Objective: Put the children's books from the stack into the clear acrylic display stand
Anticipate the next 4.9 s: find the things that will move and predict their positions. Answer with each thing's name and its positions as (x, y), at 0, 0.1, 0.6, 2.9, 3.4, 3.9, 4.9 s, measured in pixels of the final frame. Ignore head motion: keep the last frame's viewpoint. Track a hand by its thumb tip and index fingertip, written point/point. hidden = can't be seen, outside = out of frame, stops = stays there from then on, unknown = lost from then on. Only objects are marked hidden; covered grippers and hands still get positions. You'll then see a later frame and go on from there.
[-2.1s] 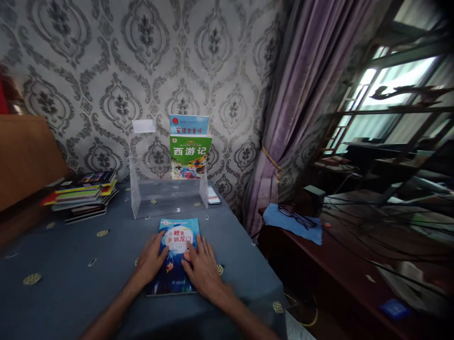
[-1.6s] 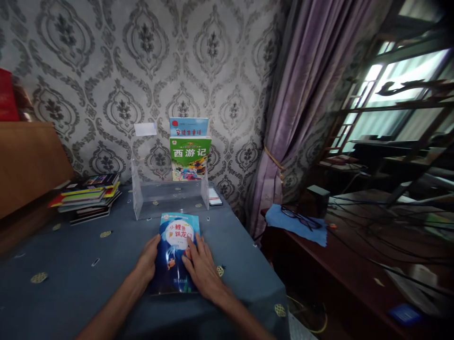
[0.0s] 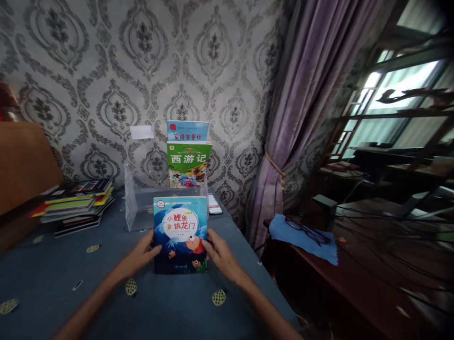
blue picture book with orange carp: (180, 234) (180, 235) (182, 224) (189, 152) (189, 152) (189, 156) (188, 165)
left hand: (163, 244)/(167, 229) (163, 243)/(167, 229) (164, 233)/(168, 221) (171, 163)/(172, 154) (172, 164)/(172, 157) unknown
right hand: (201, 239)/(201, 244) (200, 239)/(199, 242) (200, 228)/(200, 231) (204, 158)/(203, 158) (204, 158)/(202, 156) (203, 162)/(203, 162) (205, 166)/(202, 160)

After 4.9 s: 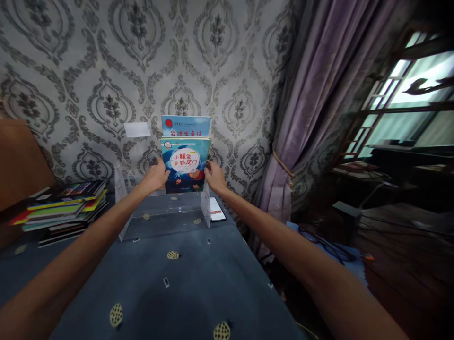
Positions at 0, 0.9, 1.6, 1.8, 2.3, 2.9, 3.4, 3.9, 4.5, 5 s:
dark blue military sports book: (75, 191) (75, 191) (75, 191) (75, 191) (75, 191) (75, 191) (72, 192) (71, 195) (63, 212) (66, 249)
right hand: (205, 168)/(202, 161) (205, 169)/(202, 162) (205, 172)/(200, 165) (206, 174)/(200, 165) (206, 178)/(201, 168) (193, 227)/(187, 220) (178, 256)/(172, 259) (178, 258)/(171, 261) (177, 259)/(170, 264) (177, 261)/(170, 264)

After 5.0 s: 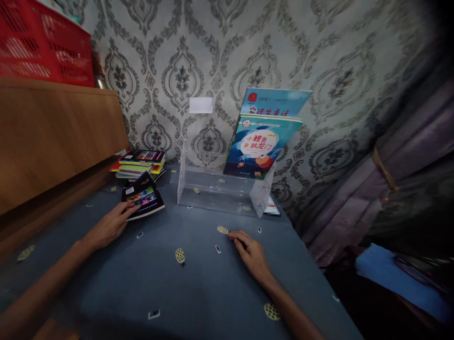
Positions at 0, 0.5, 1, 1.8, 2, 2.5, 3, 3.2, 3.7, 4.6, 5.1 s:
dark blue military sports book: (142, 198) (143, 219) (151, 237) (202, 255) (201, 255) (202, 254) (204, 253) stops
left hand: (124, 218)/(140, 207) (133, 222)/(140, 209) (147, 232)/(148, 216) (191, 236)/(196, 227) (191, 236)/(196, 227) (193, 232)/(195, 223) (189, 281)/(199, 267) (187, 299)/(198, 284) (184, 293)/(197, 285) (185, 304)/(203, 293) (184, 302)/(203, 293)
right hand: (234, 238)/(225, 238) (234, 238)/(224, 238) (234, 239)/(223, 238) (201, 240)/(192, 225) (198, 237)/(196, 222) (213, 238)/(210, 224) (213, 238)/(211, 225) (213, 237)/(210, 224) (225, 299)/(214, 277) (227, 320)/(214, 298) (214, 255)/(208, 242)

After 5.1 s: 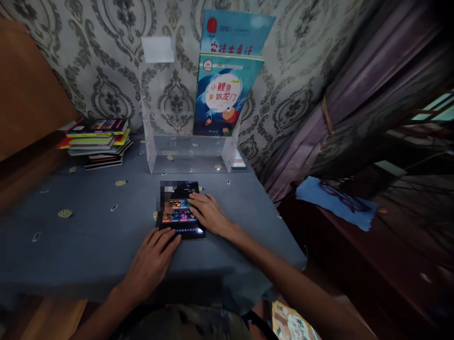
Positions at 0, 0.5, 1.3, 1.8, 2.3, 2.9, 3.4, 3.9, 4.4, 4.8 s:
dark blue military sports book: (182, 209) (180, 212) (180, 214) (186, 219) (187, 238) (186, 235) (177, 211) (178, 194) (175, 192) (184, 220)
left hand: (166, 248)/(181, 237) (172, 241)/(175, 237) (182, 238)/(175, 221) (192, 248)/(180, 221) (184, 263)/(179, 232) (165, 245)/(173, 233) (157, 221)/(156, 228) (157, 191)/(163, 202) (154, 186)/(165, 192) (171, 191)/(159, 169)
right hand: (190, 208)/(185, 200) (199, 196)/(196, 190) (197, 216)/(190, 207) (210, 232)/(206, 221) (222, 271)/(209, 261) (216, 243)/(215, 223) (189, 215)/(192, 195) (189, 208)/(188, 202) (194, 199)/(191, 201) (197, 204)/(194, 209)

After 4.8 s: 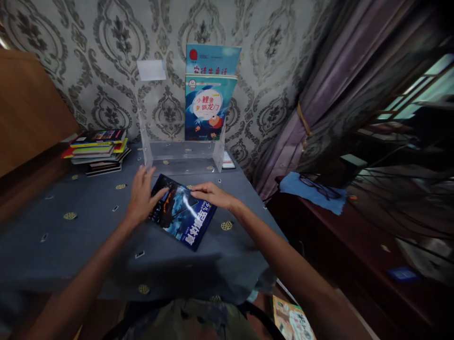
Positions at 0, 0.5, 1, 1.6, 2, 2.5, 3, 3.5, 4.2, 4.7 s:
dark blue military sports book: (179, 211) (175, 199) (181, 182) (184, 178) (187, 181) (187, 182) (187, 182) (189, 178) (192, 166) (191, 163)
left hand: (167, 187)/(157, 170) (164, 181)/(157, 189) (164, 180)/(164, 190) (163, 163)/(172, 169) (168, 170)/(174, 173) (169, 175)/(170, 175) (170, 174)/(171, 175) (174, 171)/(173, 173) (178, 166)/(177, 169) (177, 163)/(176, 165)
right hand: (189, 195)/(188, 200) (205, 189)/(200, 188) (197, 191)/(191, 189) (200, 176)/(195, 180) (203, 178)/(197, 185) (202, 179)/(199, 181) (202, 179)/(199, 181) (203, 175)/(201, 177) (208, 169)/(203, 167) (207, 165)/(203, 164)

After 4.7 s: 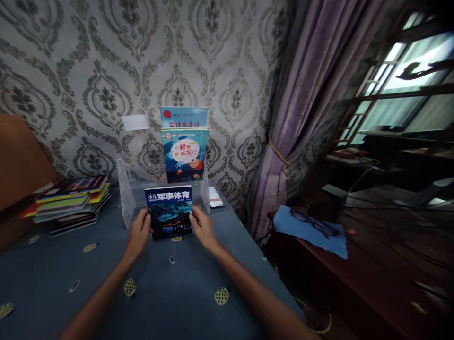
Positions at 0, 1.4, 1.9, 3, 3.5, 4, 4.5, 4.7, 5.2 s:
dark blue military sports book: (170, 212) (186, 168) (189, 176) (191, 178) stops
black book with pink edge: (75, 186) (75, 186) (75, 186) (75, 186) (75, 186) (77, 187) (76, 190) (73, 195) (89, 256)
left hand: (154, 215)/(153, 216) (167, 170)/(169, 173) (172, 178)/(172, 175) (175, 180)/(172, 178) (175, 187)/(174, 183) (97, 190)/(89, 183) (86, 198)/(87, 195) (68, 208)/(80, 202) (35, 304)/(66, 278)

